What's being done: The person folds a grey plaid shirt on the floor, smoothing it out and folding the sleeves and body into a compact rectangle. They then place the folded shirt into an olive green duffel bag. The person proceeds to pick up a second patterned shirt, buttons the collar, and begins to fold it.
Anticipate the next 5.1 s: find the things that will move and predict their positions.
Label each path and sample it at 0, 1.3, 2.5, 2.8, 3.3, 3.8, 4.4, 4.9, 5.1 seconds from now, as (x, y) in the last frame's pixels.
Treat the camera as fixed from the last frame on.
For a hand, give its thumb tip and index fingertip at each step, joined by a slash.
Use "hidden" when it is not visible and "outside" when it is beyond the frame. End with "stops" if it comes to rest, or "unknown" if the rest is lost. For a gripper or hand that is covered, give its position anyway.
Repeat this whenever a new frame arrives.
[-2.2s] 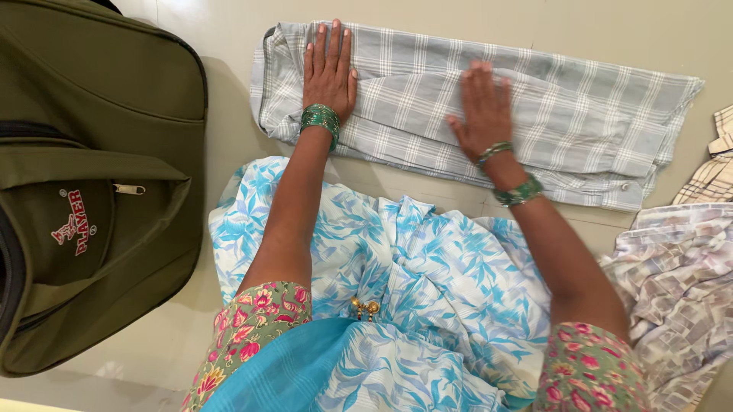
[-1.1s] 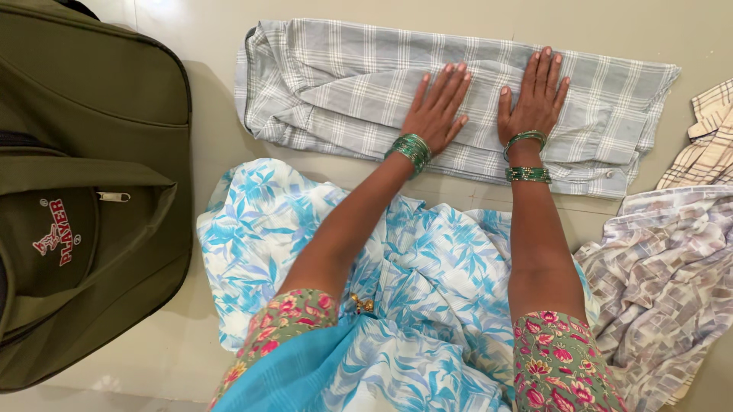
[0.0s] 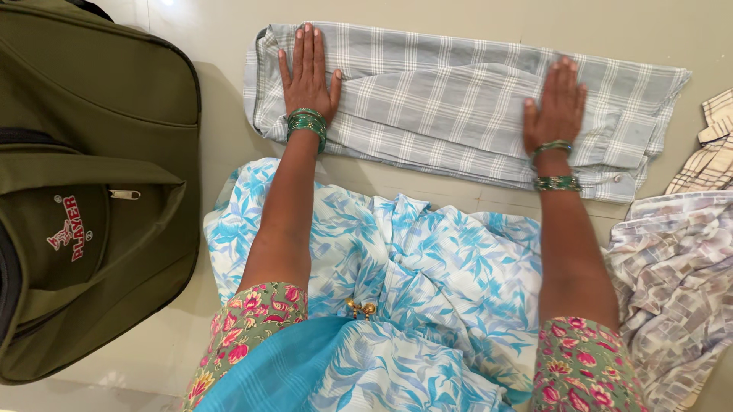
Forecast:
right hand: (532, 100)/(559, 64) (616, 114)/(654, 88) (512, 94)/(541, 50) (598, 88)/(643, 57) (608, 92)/(652, 69) (485, 119)/(502, 80) (591, 135)/(615, 107) stops

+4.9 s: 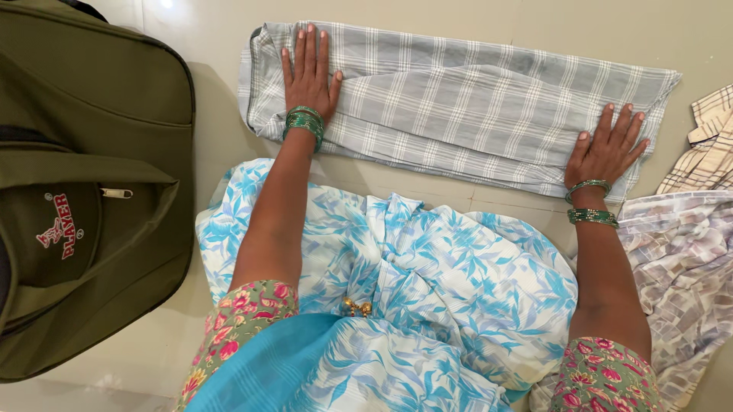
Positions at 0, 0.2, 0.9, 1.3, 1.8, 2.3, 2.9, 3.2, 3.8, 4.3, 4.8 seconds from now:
grey plaid shirt: (454, 109) (454, 109) (454, 109) (454, 109) (450, 105) (454, 102) (400, 92) (402, 93) (396, 94) stops
left hand: (338, 70)/(322, 31) (337, 70)/(321, 33) (416, 120)/(424, 83) (416, 119)/(425, 83) (416, 119)/(425, 82) (417, 119)/(426, 82) (413, 123)/(424, 85) (411, 122)/(426, 87) (449, 104)/(424, 70) (441, 108)/(450, 71) (439, 97)/(438, 82)
right hand: (587, 133)/(610, 105) (587, 131)/(609, 103) (585, 130)/(612, 101) (621, 138)/(679, 121) (618, 137)/(648, 137) (626, 135)/(644, 121) (431, 119)/(467, 72) (526, 153)/(551, 130) (515, 121)/(537, 99) (515, 124)/(533, 105) (514, 125)/(533, 106)

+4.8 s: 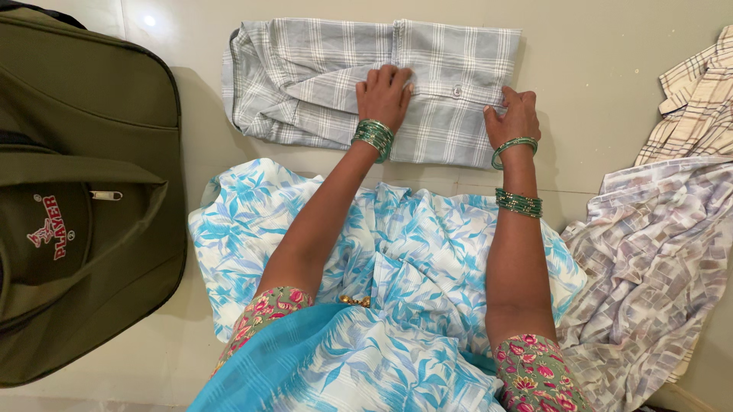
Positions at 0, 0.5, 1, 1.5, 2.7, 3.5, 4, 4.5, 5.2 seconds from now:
left hand: (411, 89)/(409, 74) (405, 88)/(416, 66) (444, 121)/(442, 81) (437, 122)/(439, 83) (489, 107)/(483, 65) unknown
right hand: (487, 110)/(503, 90) (485, 112)/(502, 91) (462, 93)/(466, 69) (458, 39)/(488, 4) (456, 71)/(477, 39) (445, 57)/(486, 28) (434, 51)/(468, 15) (416, 61)/(430, 21) (405, 70)/(412, 39)

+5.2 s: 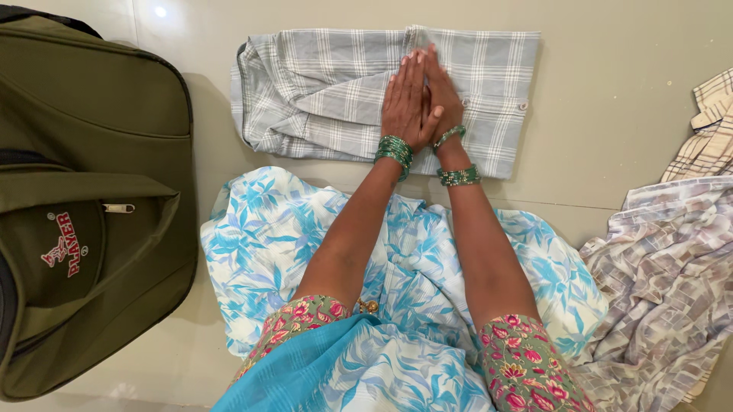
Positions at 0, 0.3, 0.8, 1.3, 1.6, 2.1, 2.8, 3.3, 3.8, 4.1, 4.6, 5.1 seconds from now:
left hand: (439, 104)/(418, 59) (436, 98)/(425, 61) (421, 93)/(413, 58) (493, 102)/(480, 62) (455, 89)/(445, 54) (439, 93)/(435, 51) (432, 115)/(423, 79) (429, 118)/(421, 81) (429, 116)/(421, 81) (429, 118)/(421, 82) (432, 113)/(425, 78) (388, 93)/(383, 57)
right hand: (421, 80)/(430, 48) (461, 95)/(480, 63) (493, 99)/(517, 70) (489, 99)/(517, 70) (489, 99)/(514, 70) (491, 99)/(516, 71) (492, 94)/(516, 65) (455, 87)/(476, 53) (471, 55)/(505, 29) (476, 53)/(513, 28) (448, 100)/(461, 73) (444, 84)/(463, 58)

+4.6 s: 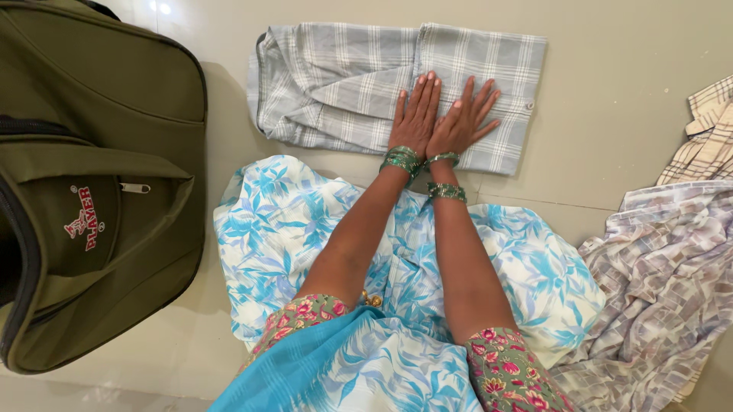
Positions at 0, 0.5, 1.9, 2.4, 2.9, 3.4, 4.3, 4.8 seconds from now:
grey plaid shirt: (395, 95) (398, 88) (452, 80) (459, 88) (473, 85) (468, 92) (469, 84) (471, 81)
left hand: (440, 116)/(435, 81) (398, 95)/(395, 59) (417, 123)/(441, 99) (458, 141)/(462, 103) (457, 143)/(471, 109) (433, 150)/(433, 112) (409, 160)/(399, 145) (407, 150)/(396, 145)
right hand: (458, 103)/(471, 77) (454, 88)/(474, 62) (469, 61)/(491, 34) (463, 58)/(466, 21) (473, 55)/(479, 18) (480, 146)/(505, 112) (474, 164)/(484, 165) (480, 163)/(493, 151)

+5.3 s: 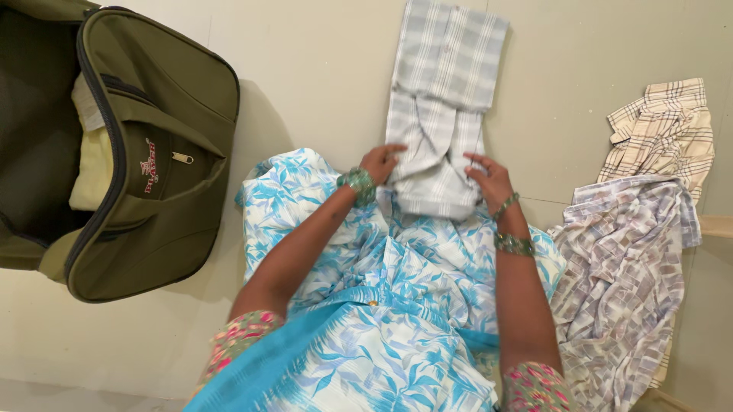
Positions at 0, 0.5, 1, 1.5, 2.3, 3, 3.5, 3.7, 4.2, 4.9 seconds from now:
grey plaid shirt: (442, 112) (433, 129) (429, 127) (428, 129) (426, 126) (424, 125) (424, 122) (424, 121) (418, 127) (416, 129)
left hand: (396, 161)/(402, 145) (385, 113)/(395, 126) (388, 124)/(380, 114) (420, 130)/(405, 127) (414, 131)/(420, 118) (421, 125)/(420, 116) (419, 126)/(412, 113) (414, 139)/(412, 118) (416, 161)/(409, 133) (408, 147)/(413, 121)
right hand: (465, 172)/(465, 157) (501, 132)/(479, 135) (466, 130)/(476, 122) (454, 136)/(463, 129) (440, 133)/(441, 123) (436, 137)/(429, 120) (418, 143)/(425, 119) (417, 143)/(426, 117) (423, 142)/(420, 123) (423, 139)/(426, 123)

